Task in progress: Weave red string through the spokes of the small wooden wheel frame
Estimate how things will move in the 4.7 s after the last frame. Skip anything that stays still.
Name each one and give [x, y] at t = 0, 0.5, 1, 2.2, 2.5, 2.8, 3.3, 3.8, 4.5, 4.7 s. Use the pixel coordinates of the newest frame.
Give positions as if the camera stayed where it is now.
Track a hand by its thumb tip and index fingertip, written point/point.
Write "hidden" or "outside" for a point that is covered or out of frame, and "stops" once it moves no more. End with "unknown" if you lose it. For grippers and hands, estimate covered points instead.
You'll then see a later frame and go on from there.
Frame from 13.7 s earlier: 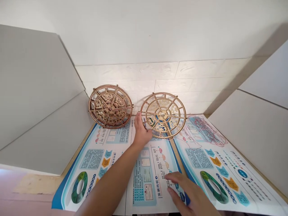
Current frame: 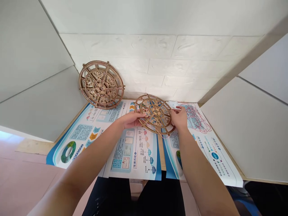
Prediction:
small wooden wheel frame: [156, 113] [157, 110] [154, 98] stops
short red string: hidden [156, 116] [157, 110] [150, 119] [150, 119] [150, 119] [150, 120] [153, 121] stops
left hand: [148, 115]/[149, 114] [149, 115]/[152, 111] [149, 111]/[150, 104] [149, 113]/[151, 110] [150, 114]/[152, 112] [149, 116]/[151, 112] [147, 119]/[150, 114] [149, 120]/[153, 110] [149, 121]/[153, 113] [149, 120]/[151, 116]
right hand: [171, 111]/[175, 107] [156, 115]/[159, 120] [158, 112]/[158, 114] [150, 121]/[150, 123] [151, 121]/[150, 123] [150, 120]/[151, 122] [149, 120]/[151, 123] [154, 121]/[153, 122] [151, 121]/[152, 122] [154, 121]/[153, 119]

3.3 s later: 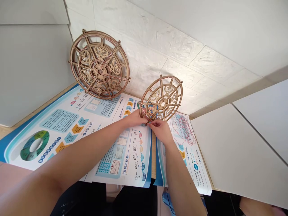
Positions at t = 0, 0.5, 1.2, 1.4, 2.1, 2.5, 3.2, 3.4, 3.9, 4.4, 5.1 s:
short red string: [149, 123] [152, 125] [152, 123] [154, 123] [174, 119] [169, 121] [167, 122] [164, 123] [166, 122] stops
right hand: [148, 123]/[149, 126] [153, 126]/[151, 126] [150, 124]/[150, 125] [153, 126]/[152, 123] [176, 119]/[176, 117] [169, 122]/[167, 120] [164, 123]/[167, 121] [163, 124]/[164, 123] [165, 124]/[165, 123] [168, 123]/[166, 124] [168, 123]/[166, 123]

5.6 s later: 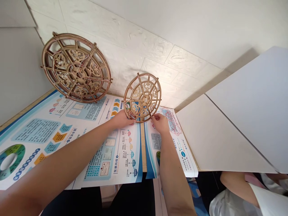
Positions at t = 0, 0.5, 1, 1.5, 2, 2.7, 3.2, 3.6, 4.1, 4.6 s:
small wooden wheel frame: [143, 98] [146, 99] [149, 100] [142, 98] [142, 98] [141, 95] [144, 97] [146, 96] [144, 97] [144, 98]
short red string: [153, 117] [153, 118] [153, 117] [152, 117] [154, 116] [148, 117] [144, 119] [139, 117] stops
left hand: [134, 121]/[135, 121] [135, 122]/[137, 120] [135, 122]/[136, 120] [134, 121]/[135, 118] [134, 120]/[135, 116] [130, 115]/[132, 112] [135, 112]/[137, 111] [141, 122]/[140, 118] [135, 120]/[137, 119] [138, 121]/[139, 120]
right hand: [153, 118]/[152, 117] [154, 120]/[152, 120] [153, 118]/[153, 117] [152, 118]/[153, 115] [153, 116]/[155, 114] [147, 118]/[148, 116] [144, 119]/[141, 120] [139, 119]/[138, 120] [136, 121]/[136, 120] [137, 122]/[137, 121]

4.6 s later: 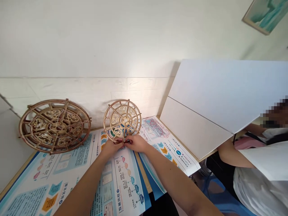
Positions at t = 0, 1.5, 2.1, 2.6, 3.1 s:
short red string: [126, 141] [140, 127] [139, 130] [137, 131] [137, 132]
right hand: [125, 145]/[125, 143] [139, 129]/[140, 127] [139, 130]/[139, 130] [138, 132]/[137, 132] [139, 134]/[137, 134]

